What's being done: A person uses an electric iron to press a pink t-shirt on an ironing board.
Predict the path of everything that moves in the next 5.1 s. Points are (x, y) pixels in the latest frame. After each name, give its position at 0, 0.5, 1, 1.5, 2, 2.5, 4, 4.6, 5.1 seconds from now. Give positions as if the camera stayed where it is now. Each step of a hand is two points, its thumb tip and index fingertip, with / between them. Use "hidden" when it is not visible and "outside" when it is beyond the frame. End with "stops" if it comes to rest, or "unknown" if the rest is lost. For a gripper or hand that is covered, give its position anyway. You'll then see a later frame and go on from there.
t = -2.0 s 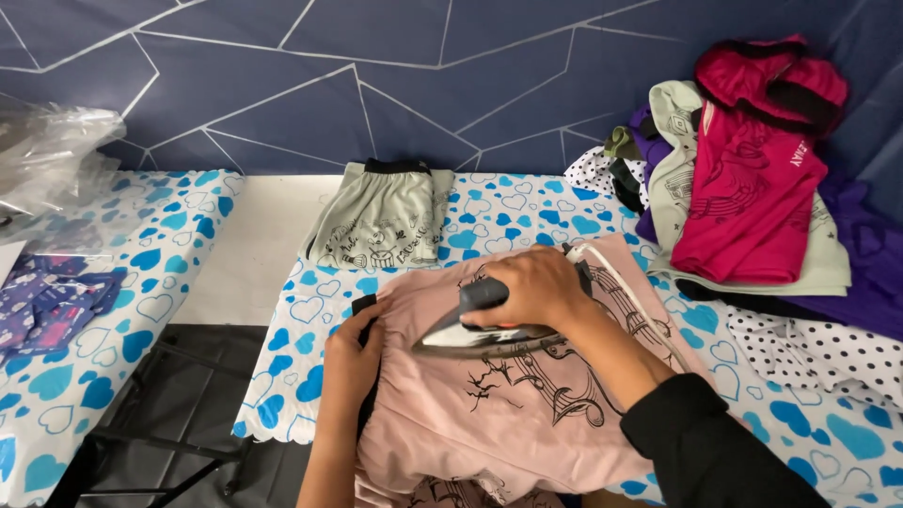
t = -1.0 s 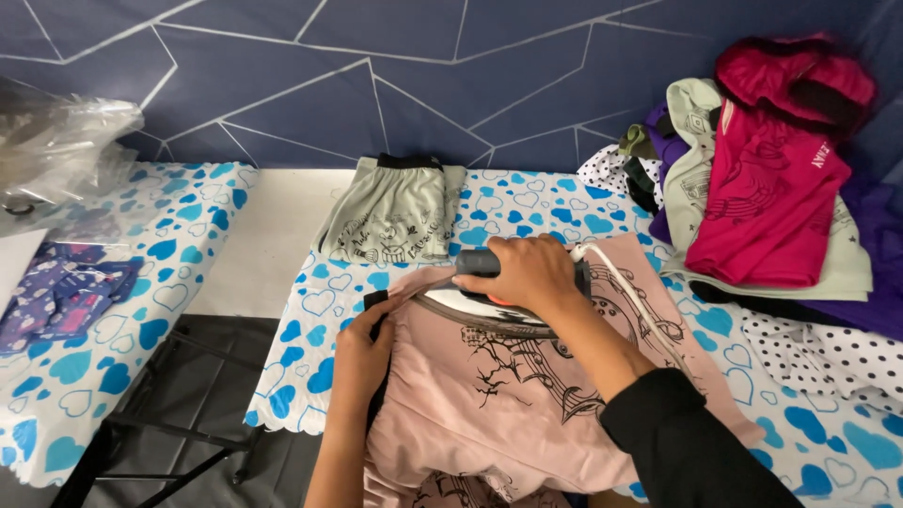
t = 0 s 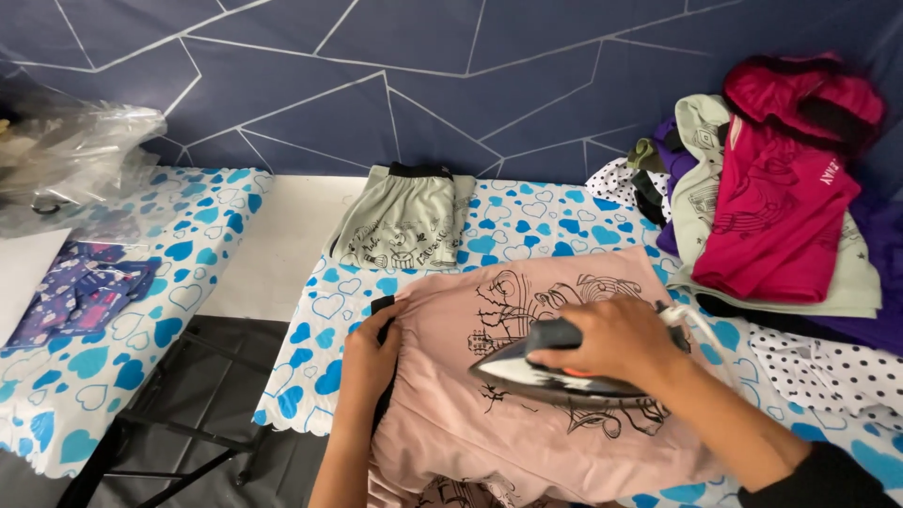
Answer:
electric clothes iron: (578, 363) (625, 348) (646, 357) (640, 374) (614, 339) (576, 347) (627, 440) (543, 409) (536, 415)
left hand: (395, 328)/(406, 307) (396, 329)/(407, 308) (396, 325)/(406, 304) (398, 330)/(410, 307) (398, 328)/(409, 308) (395, 329)/(406, 308) (412, 389)/(379, 332) (405, 379)/(387, 330) (400, 346)/(412, 331)
right hand: (538, 366)/(564, 326) (589, 346)/(615, 309) (607, 344)/(644, 316) (604, 369)/(635, 328) (576, 323)/(613, 298) (538, 345)/(561, 302) (584, 436)/(610, 376) (490, 402)/(532, 368) (484, 406)/(527, 379)

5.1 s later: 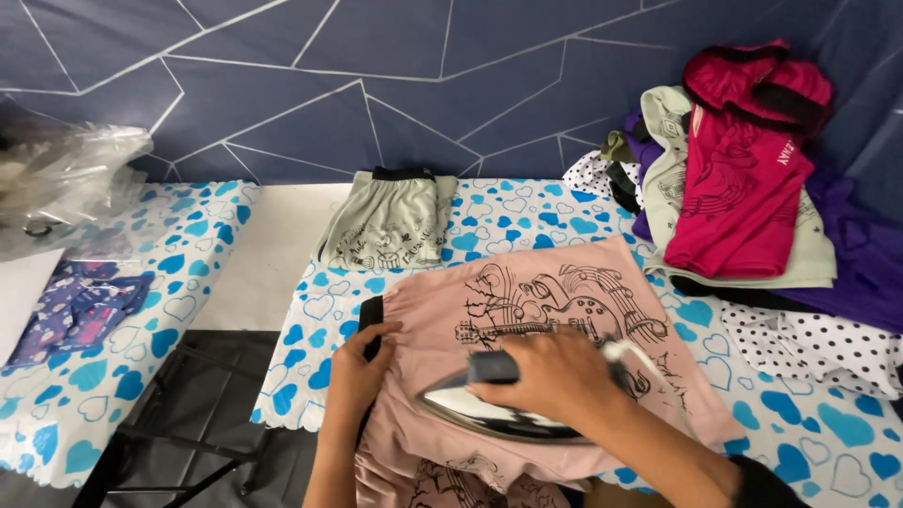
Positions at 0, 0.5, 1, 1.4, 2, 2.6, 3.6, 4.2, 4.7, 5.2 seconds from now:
electric clothes iron: (519, 398) (638, 377) (599, 364) (571, 350) (529, 347) (504, 336) (500, 333) (625, 311) (546, 309) (480, 311)
left hand: (390, 342)/(401, 327) (389, 342)/(400, 326) (384, 341)/(397, 325) (383, 342)/(398, 324) (384, 341)/(398, 325) (384, 341)/(398, 325) (385, 342)/(396, 324) (388, 330)/(398, 304) (390, 301)/(397, 289) (391, 304)/(401, 290)
right hand: (469, 392)/(511, 365) (591, 352)/(643, 350) (554, 349)/(593, 329) (527, 341)/(568, 316) (484, 341)/(524, 310) (451, 321)/(498, 297) (453, 316)/(493, 306) (587, 283)/(638, 285) (508, 299)/(537, 271) (438, 301)/(468, 279)

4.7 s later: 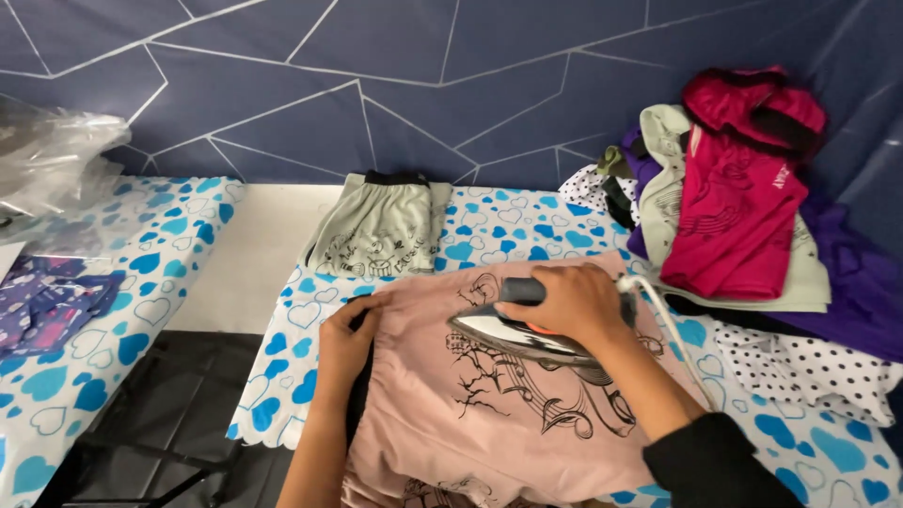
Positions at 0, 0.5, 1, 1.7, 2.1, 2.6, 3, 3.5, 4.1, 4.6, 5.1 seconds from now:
electric clothes iron: (542, 325) (475, 324) (597, 311) (525, 311) (479, 310) (569, 299) (542, 298) (484, 308) (598, 307) (570, 288) (602, 285)
right hand: (504, 313)/(533, 284) (431, 313)/(462, 291) (553, 295)/(592, 277) (488, 300)/(520, 281) (437, 301)/(468, 285) (532, 286)/(571, 271) (501, 286)/(539, 271) (445, 294)/(478, 273) (558, 279)/(607, 272) (528, 254)/(577, 255) (570, 246)/(620, 251)

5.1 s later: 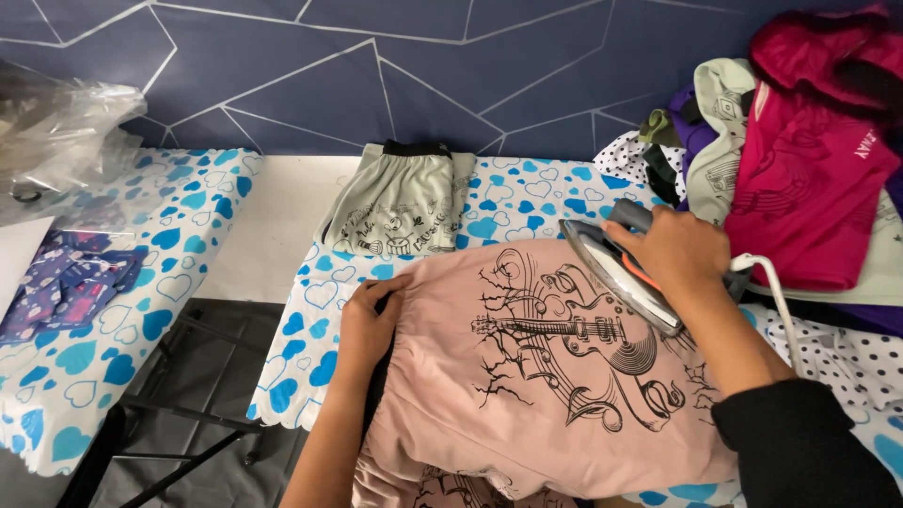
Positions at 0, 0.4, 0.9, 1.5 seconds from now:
electric clothes iron: (638, 270) (653, 272) (674, 280) (669, 280)
right hand: (604, 226)/(660, 232) (618, 220)/(675, 227) (643, 231)/(706, 242) (642, 230)/(700, 242)

